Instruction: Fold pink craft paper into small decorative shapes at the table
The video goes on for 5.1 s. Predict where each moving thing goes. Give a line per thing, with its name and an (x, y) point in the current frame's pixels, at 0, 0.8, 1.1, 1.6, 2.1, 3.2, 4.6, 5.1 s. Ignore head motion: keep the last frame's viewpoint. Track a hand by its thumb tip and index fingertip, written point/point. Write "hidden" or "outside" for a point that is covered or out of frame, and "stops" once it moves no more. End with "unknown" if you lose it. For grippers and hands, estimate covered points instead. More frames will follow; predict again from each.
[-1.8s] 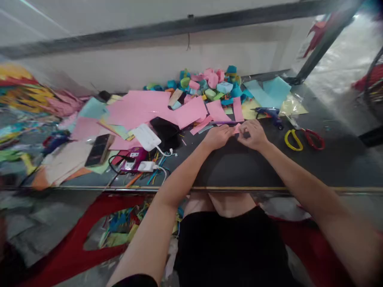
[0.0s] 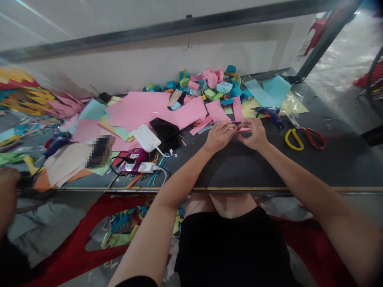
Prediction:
pink folded paper sheet: (238, 129) (235, 128) (234, 125) (228, 120) (233, 126) stops
left hand: (234, 132)/(236, 131) (232, 129)/(233, 131) (228, 125)/(227, 127) (222, 124)/(222, 124) (232, 133)/(234, 132) (232, 129)/(233, 127) stops
right hand: (238, 133)/(239, 125) (243, 131)/(243, 127) (246, 129)/(247, 125) (246, 127)/(244, 125) (243, 127)/(242, 124) (238, 130)/(243, 122) (246, 130)/(249, 127) (250, 127)/(252, 124)

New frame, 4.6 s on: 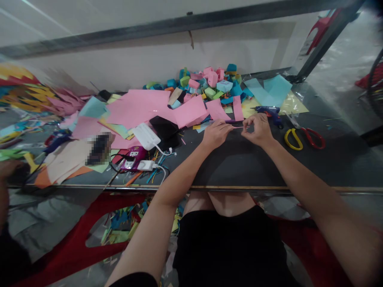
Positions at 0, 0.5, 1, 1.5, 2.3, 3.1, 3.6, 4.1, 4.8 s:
left hand: (230, 128)/(233, 128) (229, 127)/(231, 127) (226, 126)/(228, 124) (230, 131)/(234, 130) (232, 130)/(223, 110) (230, 130)/(233, 118) (231, 135)/(235, 127) (227, 127)/(231, 122) (227, 126)/(227, 122)
right hand: (246, 129)/(248, 126) (249, 127)/(252, 123) (243, 125)/(245, 126) (241, 123)/(240, 130) (243, 119)/(242, 126) (243, 119)/(242, 126) (242, 120)/(239, 126) (237, 126)/(238, 129) (238, 127)/(246, 131)

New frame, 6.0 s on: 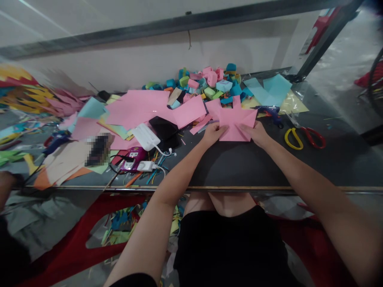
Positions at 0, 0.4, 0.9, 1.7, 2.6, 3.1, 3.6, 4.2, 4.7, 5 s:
pink folded paper sheet: (236, 125) (236, 128) (235, 139) (233, 132) (236, 136) (236, 136) (236, 137) (232, 132) (233, 131) (231, 128)
left hand: (229, 125)/(224, 130) (228, 125)/(226, 128) (224, 130)/(226, 132) (231, 121)/(225, 128) (234, 124)/(228, 133) (235, 124)/(228, 133) (237, 125)/(226, 135) (229, 119)/(219, 132) (230, 120)/(218, 133) (233, 122)/(217, 134)
right hand: (239, 125)/(240, 123) (238, 127)/(237, 124) (245, 120)/(233, 129) (231, 132)/(233, 128) (235, 128)/(240, 132) (235, 127)/(240, 132) (241, 122)/(247, 133) (229, 136)/(232, 137) (229, 135)/(232, 136) (229, 138)/(231, 139)

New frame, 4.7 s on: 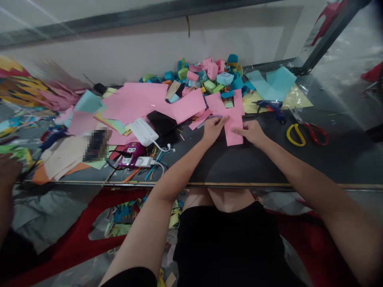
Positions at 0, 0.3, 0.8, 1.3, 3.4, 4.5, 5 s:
pink folded paper sheet: (233, 127) (232, 124) (230, 122) (225, 119) (235, 128) (235, 132) (235, 133)
left hand: (231, 115)/(218, 128) (234, 117)/(217, 129) (233, 117)/(217, 129) (228, 112)/(213, 126) (238, 125)/(233, 125) (238, 129)/(233, 132) (238, 131)/(228, 136)
right hand: (230, 131)/(233, 132) (229, 134)/(231, 134) (228, 138)/(232, 138) (231, 128)/(231, 135) (237, 120)/(238, 129) (240, 117)/(242, 125) (244, 114)/(241, 115)

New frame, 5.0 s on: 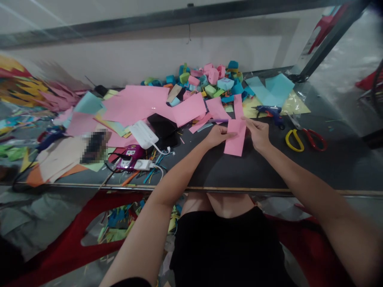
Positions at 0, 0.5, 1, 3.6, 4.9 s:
right hand: (244, 119)/(241, 120) (234, 133)/(233, 131) (239, 129)/(238, 129) (235, 129)/(232, 133) (232, 131)/(231, 134)

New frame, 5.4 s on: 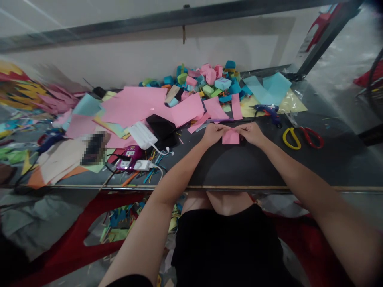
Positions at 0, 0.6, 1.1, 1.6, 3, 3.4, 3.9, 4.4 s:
pink folded paper sheet: (231, 136) (230, 130) (229, 128) (235, 130) stops
left hand: (229, 129)/(231, 130) (230, 125)/(221, 134) (227, 125)/(227, 127) (230, 132)/(233, 130) stops
right hand: (231, 129)/(231, 133) (231, 130)/(235, 135) (234, 128)/(234, 124) (238, 132)/(238, 131) (235, 127)/(234, 130) (238, 131)/(244, 131) (238, 131)/(244, 128) (242, 129)/(247, 126)

